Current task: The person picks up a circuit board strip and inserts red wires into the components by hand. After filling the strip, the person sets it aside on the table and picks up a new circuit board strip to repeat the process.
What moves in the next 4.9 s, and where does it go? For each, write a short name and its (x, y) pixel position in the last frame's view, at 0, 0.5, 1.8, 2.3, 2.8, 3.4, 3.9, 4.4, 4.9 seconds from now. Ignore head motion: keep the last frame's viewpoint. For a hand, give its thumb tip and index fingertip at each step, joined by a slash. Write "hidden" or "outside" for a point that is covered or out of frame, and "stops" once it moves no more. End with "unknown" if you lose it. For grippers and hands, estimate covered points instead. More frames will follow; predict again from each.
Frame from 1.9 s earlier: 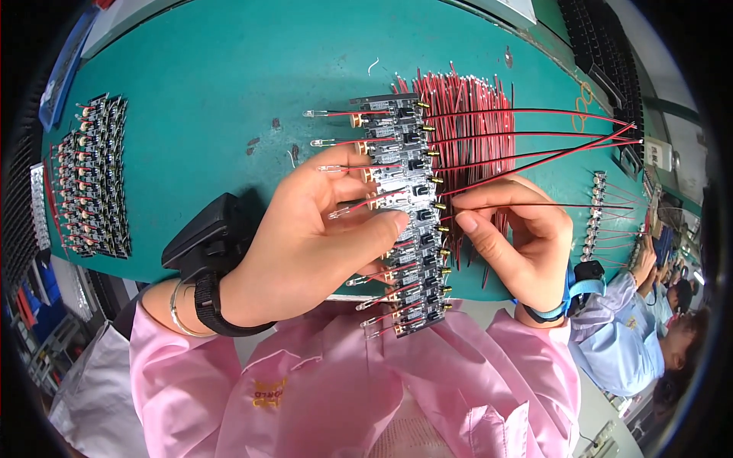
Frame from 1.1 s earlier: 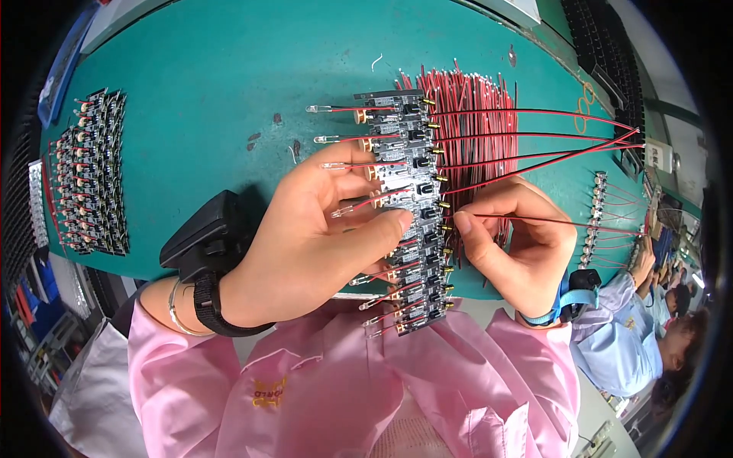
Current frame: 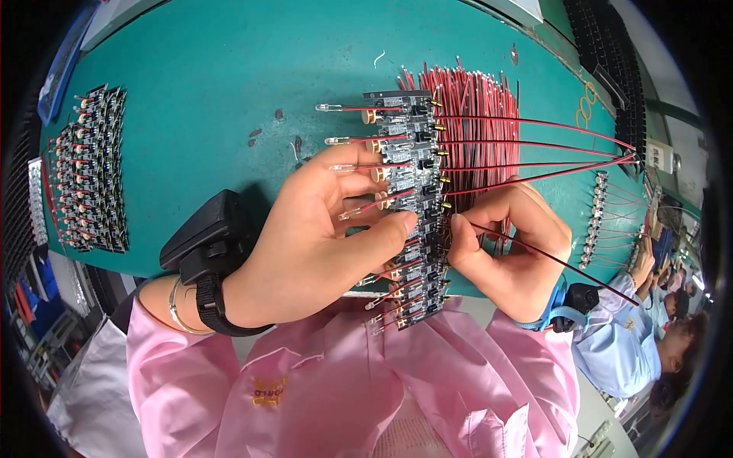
black circuit board strip with LEDs: (417, 210) (417, 210) (407, 199) (409, 200) (413, 202) (410, 178) (410, 179) (411, 182) hidden
red and black wire: (552, 258) (553, 250) (547, 209) (550, 209) (554, 214) (555, 162) (556, 168) (553, 177) hidden
red and black wire: hidden hidden hidden (584, 139) (594, 136) (543, 186) (548, 195) (552, 203) (552, 207)
left hand: (413, 219)/(407, 164) (414, 221)/(409, 164) (404, 204)/(396, 154) (402, 202)/(392, 156) (410, 205)/(401, 154) (407, 174)/(387, 126) (405, 177)/(388, 129) (406, 185)/(393, 132) unknown
right hand: (462, 225)/(483, 229) (463, 229)/(480, 226) (524, 188)/(524, 167) (592, 148)/(577, 124) (566, 130)/(558, 128) (497, 200)/(502, 193) (476, 212)/(481, 207) (469, 206)/(477, 197) (467, 210)/(476, 201)

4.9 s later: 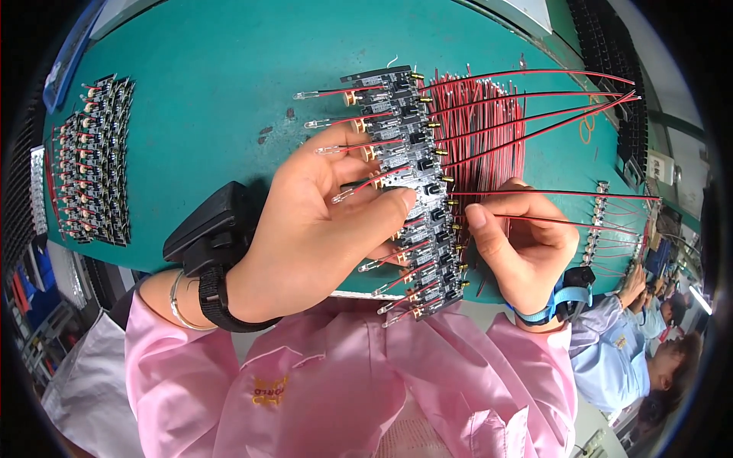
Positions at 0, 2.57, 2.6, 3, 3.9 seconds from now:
red and black wire: hidden (553, 204) (554, 204) (544, 186) (549, 176)
red and black wire: (552, 221) (550, 276) (551, 279) (539, 227) (532, 187)
right hand: (469, 220)/(479, 212) (467, 227)/(478, 222) (467, 228)/(477, 223) (466, 228)/(476, 215) (507, 200)/(521, 205)

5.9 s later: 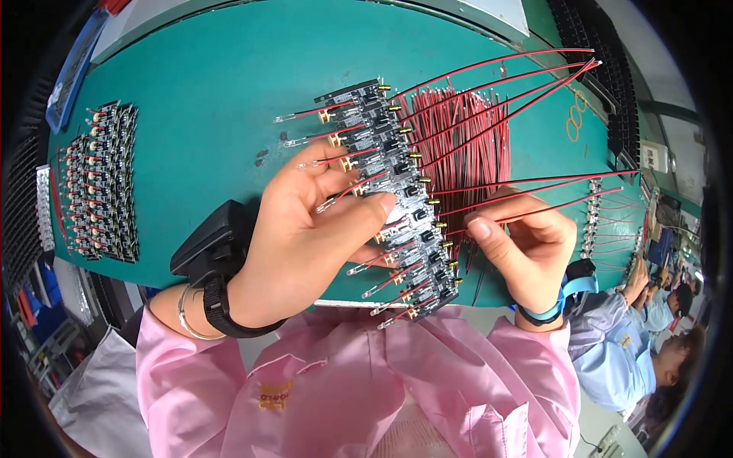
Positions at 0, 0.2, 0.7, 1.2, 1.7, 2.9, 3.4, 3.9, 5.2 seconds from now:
black circuit board strip with LEDs: (400, 197) (399, 197) (399, 196) (400, 195) hidden (397, 196) (396, 197) hidden (391, 183)
red and black wire: (536, 179) (537, 178) (536, 178) (533, 179) hidden (532, 174) (533, 176) hidden (531, 148)
red and black wire: (536, 190) (537, 188) (535, 188) (532, 189) hidden (532, 186) (532, 187) hidden (529, 160)
red and black wire: (537, 211) (538, 228) (537, 228) (539, 251) (538, 260) (540, 227) (541, 229) hidden (538, 203)
red and black wire: hidden hidden hidden hidden hidden (509, 176) (526, 147) (578, 155) (543, 221)
right hand: (476, 224)/(478, 217) (463, 233)/(467, 228) (462, 238)/(470, 232) (460, 235)/(472, 236) (458, 238)/(473, 237) (513, 179)/(513, 177) (530, 174)/(530, 153) (589, 158)/(582, 147) (467, 239)/(469, 227)

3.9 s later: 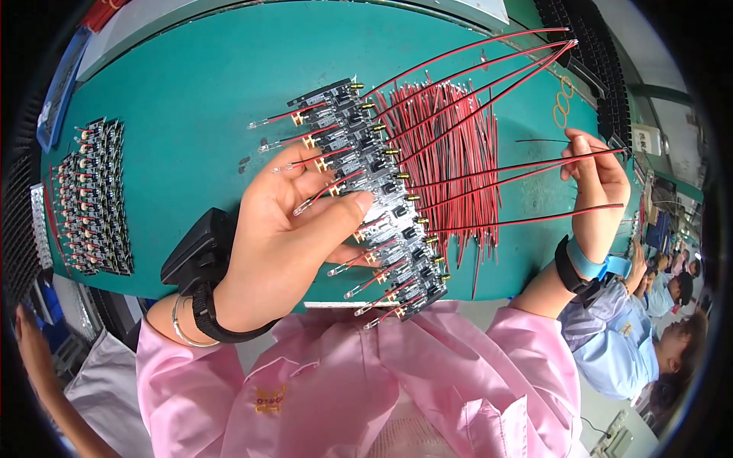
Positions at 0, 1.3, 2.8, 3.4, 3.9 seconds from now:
red and black wire: (567, 141) (532, 210) (529, 243) (530, 253) (516, 202)
right hand: (578, 143)/(570, 133) (454, 233)/(456, 221) (453, 234)/(460, 224) (451, 236)/(460, 231) (450, 239)/(455, 222)

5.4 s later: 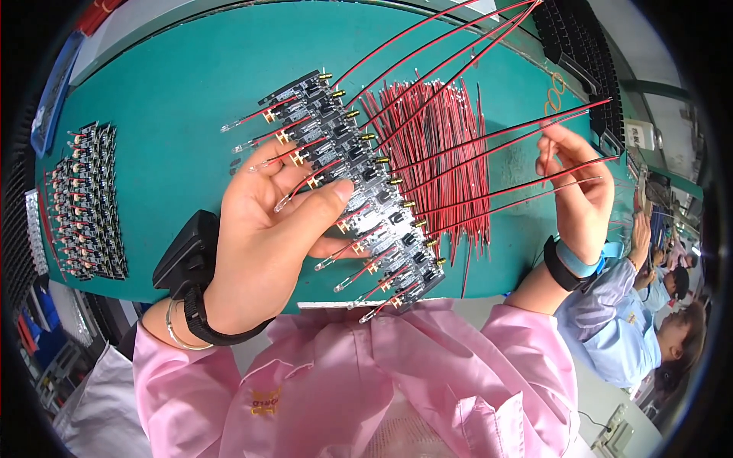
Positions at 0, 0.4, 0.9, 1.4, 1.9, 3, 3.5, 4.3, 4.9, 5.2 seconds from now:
red and black wire: (504, 131) (503, 131) (505, 133) (499, 123) (493, 113) (494, 113) (496, 116) (496, 120) (492, 135) (488, 123)
red and black wire: (505, 144) (504, 144) (507, 146) (501, 137) (496, 127) (496, 126) (497, 128) (497, 133) (494, 146) (491, 136)
red and black wire: (519, 187) (516, 186) (519, 189) (516, 179) (512, 168) (512, 166) (513, 169) (511, 168) (500, 179) (500, 172)
red and black wire: (518, 202) (517, 201) (521, 204) (516, 191) (512, 177) (509, 173) (511, 176) (510, 180) (491, 184) (495, 177)
red and black wire: (547, 153) (568, 138) (556, 143) (544, 126) (529, 190) (532, 205) (533, 211) (529, 234) (522, 265) (507, 225)
right hand: (553, 162)/(545, 136) (583, 137)/(577, 125) (562, 132)/(567, 114) (516, 147)/(522, 145) (469, 226)/(476, 205) (450, 230)/(460, 222) (452, 238)/(463, 227) (446, 243)/(452, 233) (446, 250)/(448, 237) (462, 239)/(467, 228)

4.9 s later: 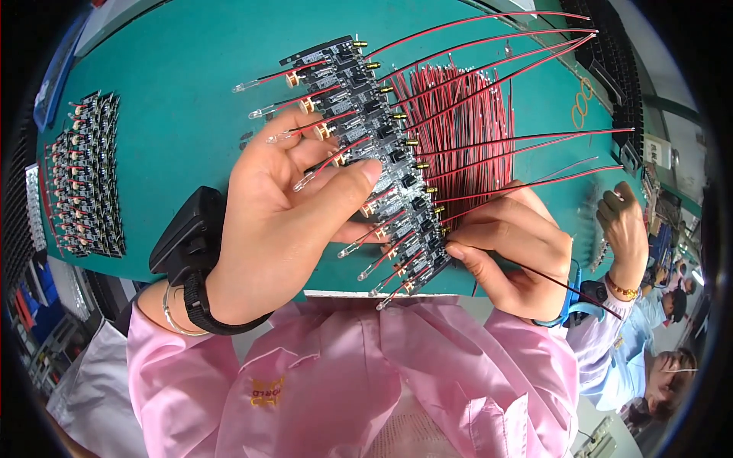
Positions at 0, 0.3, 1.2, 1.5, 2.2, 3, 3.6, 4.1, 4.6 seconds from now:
black circuit board strip with LEDs: (384, 164) (374, 162) (380, 167) (377, 161) (372, 131) (354, 155) (346, 149) stops
red and black wire: (530, 136) (528, 123) (528, 112) (523, 101) (500, 59) (500, 81) (493, 62) (490, 56) (496, 61)
red and black wire: (530, 148) (529, 137) (530, 130) (523, 121) (507, 79) (501, 104) (497, 87) (494, 82) (500, 88)
red and black wire: (533, 184) (535, 177) (538, 167) (535, 157) (526, 109) (521, 139) (519, 124) (515, 117) (521, 124)
red and black wire: (523, 188) (529, 181) (532, 176) (531, 166) (522, 125) (515, 148) (514, 136) (510, 132) (516, 139)
red and black wire: (541, 275) (530, 231) (551, 254) (552, 245) (542, 196) (537, 205) (535, 175) (532, 172) (538, 178)
red and black wire: hidden hidden hidden hidden hidden hidden (521, 216) (590, 140) (596, 141)
left hand: (369, 164)/(351, 115) (363, 163)/(344, 116) (365, 160)/(353, 116) (361, 152)/(351, 108) (354, 128)/(345, 80) (337, 146)/(331, 108) (328, 136)/(329, 100) (322, 133)/(327, 98) (322, 133)/(330, 97)
right hand: (465, 249)/(469, 237) (483, 239)/(489, 229) (506, 183)/(508, 180) (512, 180)/(510, 166) (508, 201)/(502, 170) (465, 230)/(475, 208) (528, 198)/(522, 174) (580, 138)/(569, 127) (552, 141)/(552, 135)

